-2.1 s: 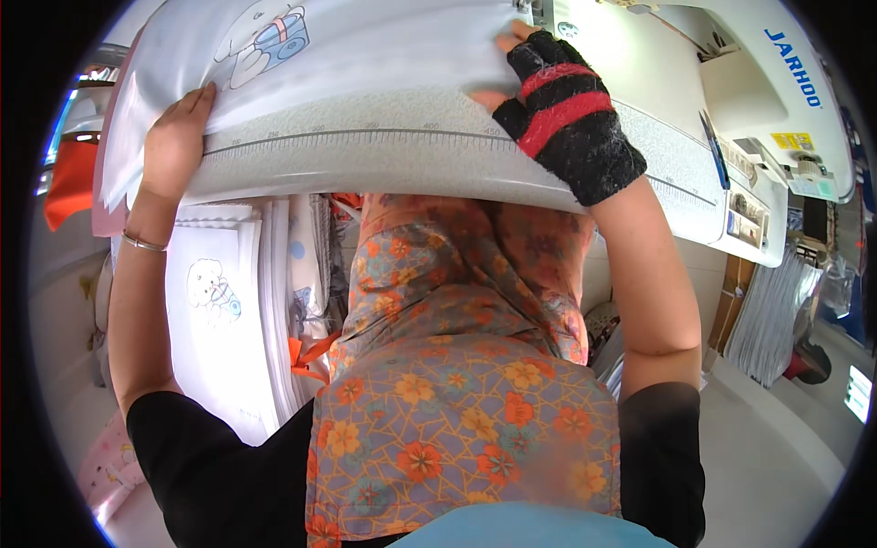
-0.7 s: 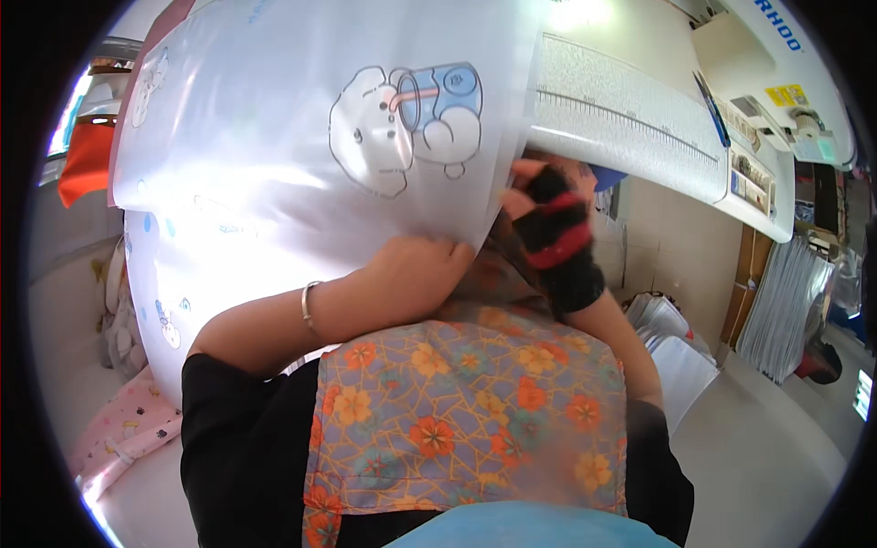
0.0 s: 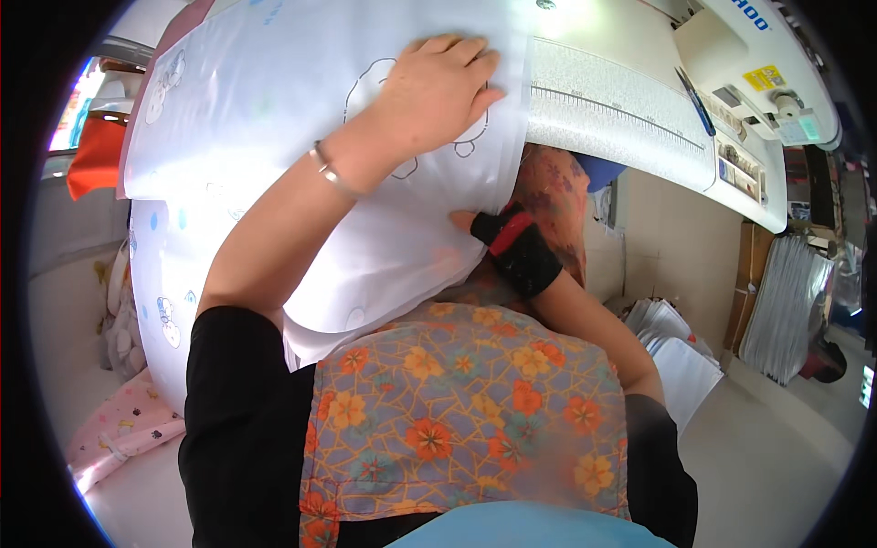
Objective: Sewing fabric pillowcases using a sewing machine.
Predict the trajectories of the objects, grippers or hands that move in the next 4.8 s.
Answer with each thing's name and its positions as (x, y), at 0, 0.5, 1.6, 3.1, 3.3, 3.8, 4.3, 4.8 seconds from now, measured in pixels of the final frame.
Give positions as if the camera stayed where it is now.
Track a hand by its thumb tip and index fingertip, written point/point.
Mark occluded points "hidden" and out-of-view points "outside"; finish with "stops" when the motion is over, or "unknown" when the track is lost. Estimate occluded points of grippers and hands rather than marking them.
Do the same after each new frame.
pale blue puppy-print pillowcase: (322, 137) (305, 109) (311, 77) (335, 72) (331, 60) (327, 21) (313, 3) (271, 58)
left hand: (498, 90)/(490, 69) (495, 46)/(492, 23) (490, 42)/(497, 19) (382, 155)/(427, 111) (266, 154)/(285, 102) (230, 91)/(255, 59) (245, 52)/(268, 28) (275, 156)/(278, 153)
right hand: (448, 212)/(446, 188) (459, 207)/(453, 180) (464, 179)/(463, 171) (515, 141)/(496, 114) (514, 136)/(495, 109) (491, 86)/(499, 46) (487, 59)/(494, 12) (454, 161)/(453, 125)

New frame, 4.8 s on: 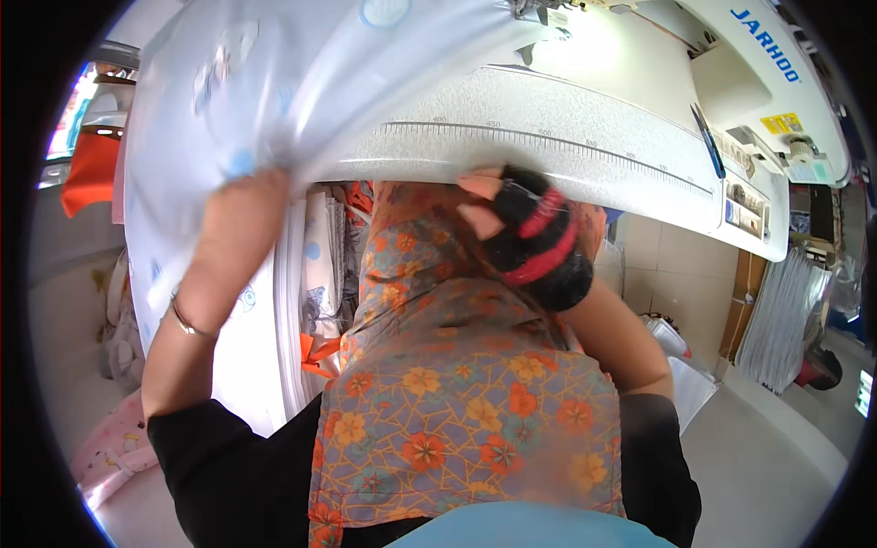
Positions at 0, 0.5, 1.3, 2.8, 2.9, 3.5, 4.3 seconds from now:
pale blue puppy-print pillowcase: (260, 89) (334, 204) (308, 142) (318, 96) (314, 95) (336, 121) (323, 79)
left hand: (271, 198)/(275, 194) (517, 110)/(506, 89) (515, 97)/(512, 48) (502, 105)/(504, 59) (498, 119)/(504, 72) (448, 187)/(496, 145) (228, 136)/(256, 96)
right hand: (460, 217)/(459, 180) (448, 233)/(450, 212) (459, 266)/(455, 240) (474, 210)/(477, 194) (471, 207)/(473, 199) (541, 202)/(538, 189) (513, 148)/(496, 120)

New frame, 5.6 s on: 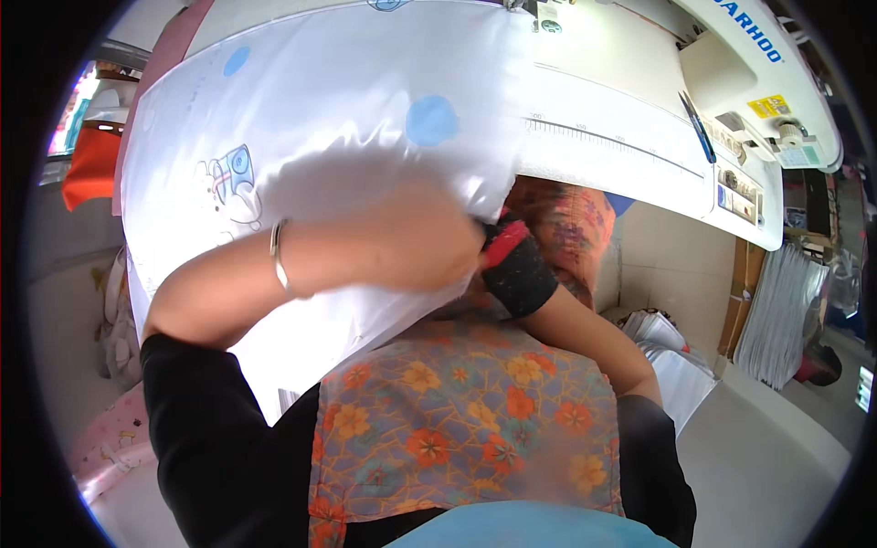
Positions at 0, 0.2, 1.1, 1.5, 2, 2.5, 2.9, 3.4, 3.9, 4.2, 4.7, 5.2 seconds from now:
pale blue puppy-print pillowcase: (322, 158) (322, 184) (318, 132) (303, 134) (305, 113) (298, 99) (298, 95) (302, 62) (297, 22) (282, 13) (238, 20) hidden
left hand: (467, 233)/(455, 227) (485, 57)/(481, 30) (502, 106)/(503, 62) (499, 113)/(496, 66) (510, 129)/(502, 73) (504, 117)/(498, 64) (504, 125)/(505, 74) (485, 91)/(497, 55) (482, 50)/(491, 30) (478, 32)/(486, 11) (454, 13)/outside (418, 1)/outside
right hand: (450, 223)/(437, 199) (447, 231)/(441, 198) (446, 256)/(433, 225) (443, 265)/(430, 243) (454, 236)/(442, 216) (500, 203)/(499, 173) (502, 186)/(485, 178) (505, 153)/(483, 124) (491, 83)/(483, 55) (489, 77)/(482, 49) (498, 75)/(490, 52) (520, 70)/(506, 54)

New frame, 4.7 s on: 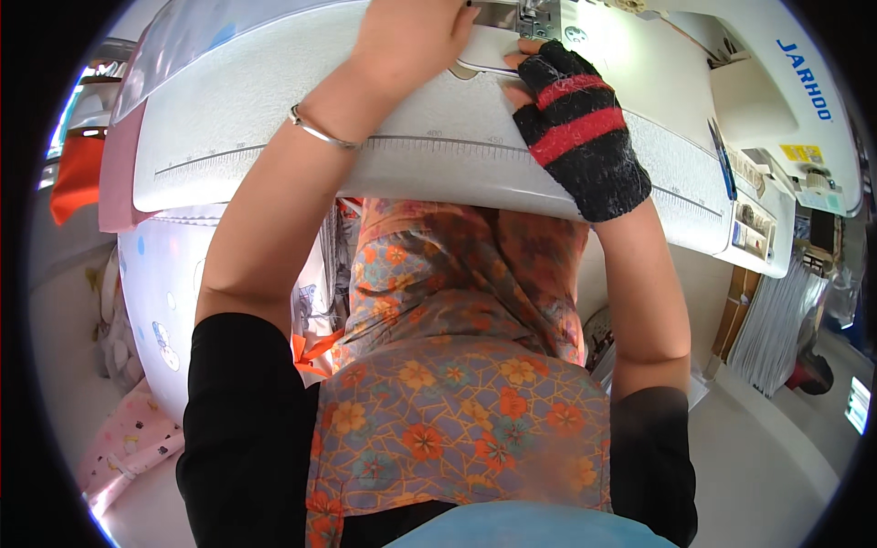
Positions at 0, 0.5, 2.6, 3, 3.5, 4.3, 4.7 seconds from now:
pale blue puppy-print pillowcase: (167, 295) (167, 295) (249, 321) (265, 228) (267, 198) (259, 183) (252, 191)
left hand: (470, 10)/outside outside (204, 74)/(205, 80) outside outside outside outside
right hand: (518, 90)/(511, 62) (543, 83)/(528, 62) (364, 274)/(345, 234) (380, 254)/(380, 236) (373, 276)/(366, 250) (380, 154)/(367, 114) (386, 151)/(385, 98)

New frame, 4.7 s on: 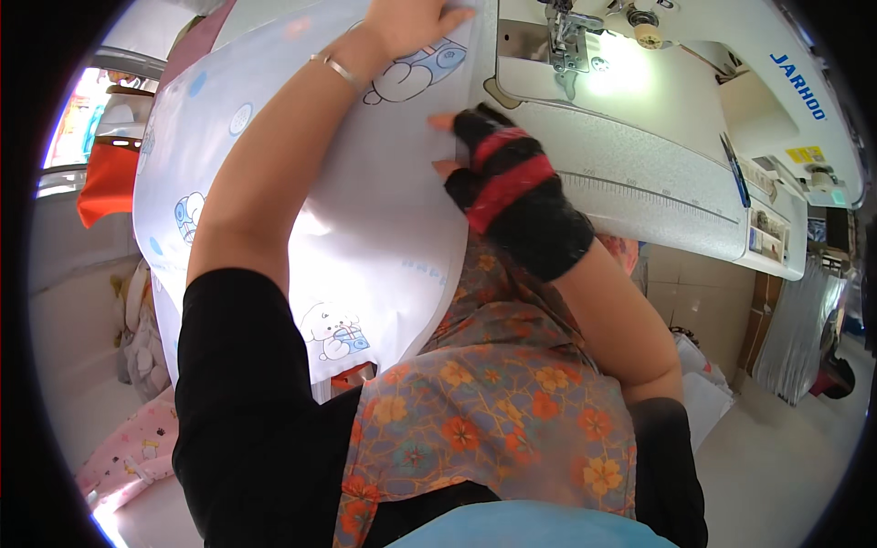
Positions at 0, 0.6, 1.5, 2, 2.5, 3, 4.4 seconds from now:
pale blue puppy-print pillowcase: (322, 192) (335, 217) (372, 233) (358, 207) (354, 205) (355, 198) (357, 170)
left hand: (454, 10)/outside (503, 88)/(508, 48) (536, 77)/(541, 46) (538, 103)/(537, 63) (545, 102)/(542, 57) (552, 113)/(548, 68) (542, 109)/(545, 68)
right hand: (445, 165)/(443, 118) (442, 273)/(437, 248) (483, 310)/(476, 285) (499, 273)/(490, 242) (494, 266)/(485, 236) (503, 266)/(496, 229) (506, 253)/(496, 225)

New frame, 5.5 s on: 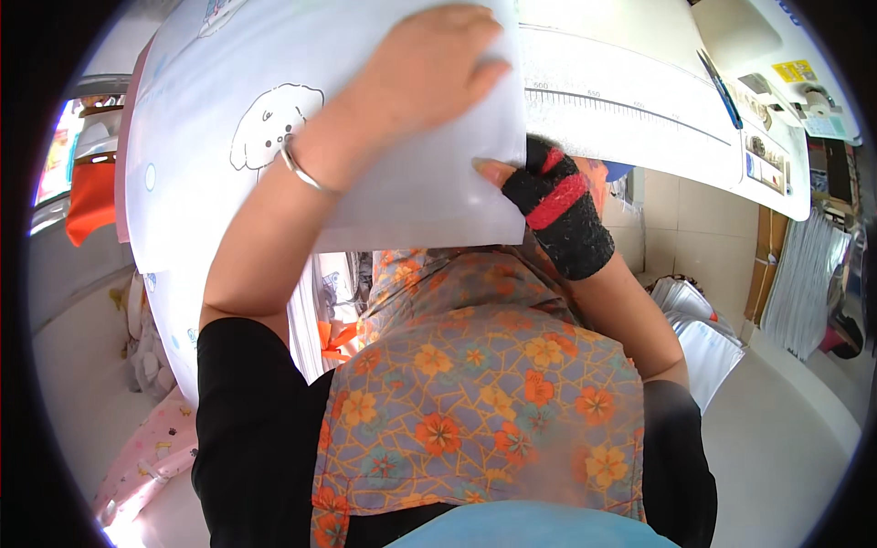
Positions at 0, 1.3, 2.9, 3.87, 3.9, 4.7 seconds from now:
pale blue puppy-print pillowcase: (302, 103) (307, 93) (301, 45) (268, 141) (275, 140) (307, 176)
left hand: (487, 66)/(489, 31) (213, 206)/(218, 162) (179, 136)/(198, 95) (333, 306)/(342, 265) (348, 315)/(358, 273) (457, 295)/(467, 274)
right hand: (477, 170)/(484, 157) (523, 136)/(494, 116) (468, 74)/(472, 21) (476, 51)/(483, 8) (477, 51)/(484, 9) (497, 201)/(494, 170)

